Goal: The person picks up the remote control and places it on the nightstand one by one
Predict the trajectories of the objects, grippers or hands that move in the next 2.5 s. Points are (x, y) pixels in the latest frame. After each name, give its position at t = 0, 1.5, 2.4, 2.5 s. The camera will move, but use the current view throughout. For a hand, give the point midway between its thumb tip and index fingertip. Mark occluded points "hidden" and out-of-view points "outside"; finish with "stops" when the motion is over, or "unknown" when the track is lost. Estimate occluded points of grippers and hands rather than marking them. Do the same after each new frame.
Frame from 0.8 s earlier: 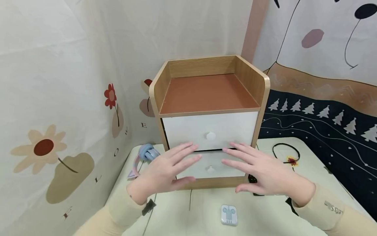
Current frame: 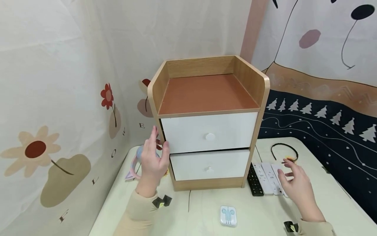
white remote control: (280, 178) (281, 177) (276, 152) (276, 148)
right hand: (277, 166) (280, 184) (274, 162) (274, 158)

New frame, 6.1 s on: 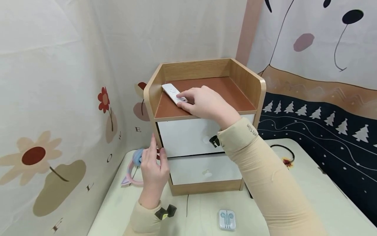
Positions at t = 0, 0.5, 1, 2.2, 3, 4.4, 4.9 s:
right hand: (173, 101) (172, 102) (182, 97) (267, 144) (265, 164) (265, 177) (266, 177)

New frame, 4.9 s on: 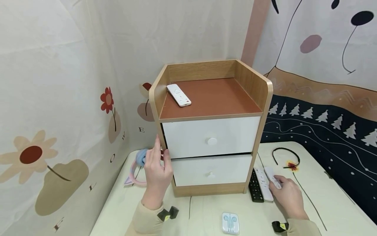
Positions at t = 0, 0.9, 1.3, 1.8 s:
white remote control: (274, 180) (272, 149) (277, 126) (280, 99)
right hand: (269, 180) (267, 152) (273, 127) (278, 105)

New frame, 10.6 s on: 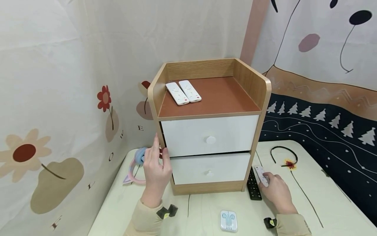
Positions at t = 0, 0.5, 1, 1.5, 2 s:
white remote control with red power button: (263, 178) (269, 160) (276, 132) (288, 106) (289, 89)
right hand: (259, 179) (265, 163) (273, 137) (283, 115) (283, 100)

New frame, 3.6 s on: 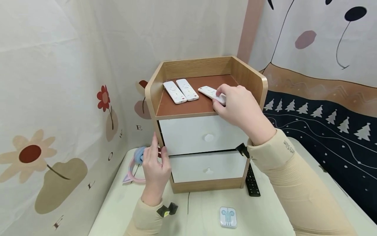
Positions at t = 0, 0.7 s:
white remote control with red power button: (213, 95) (200, 89)
right hand: (213, 99) (196, 94)

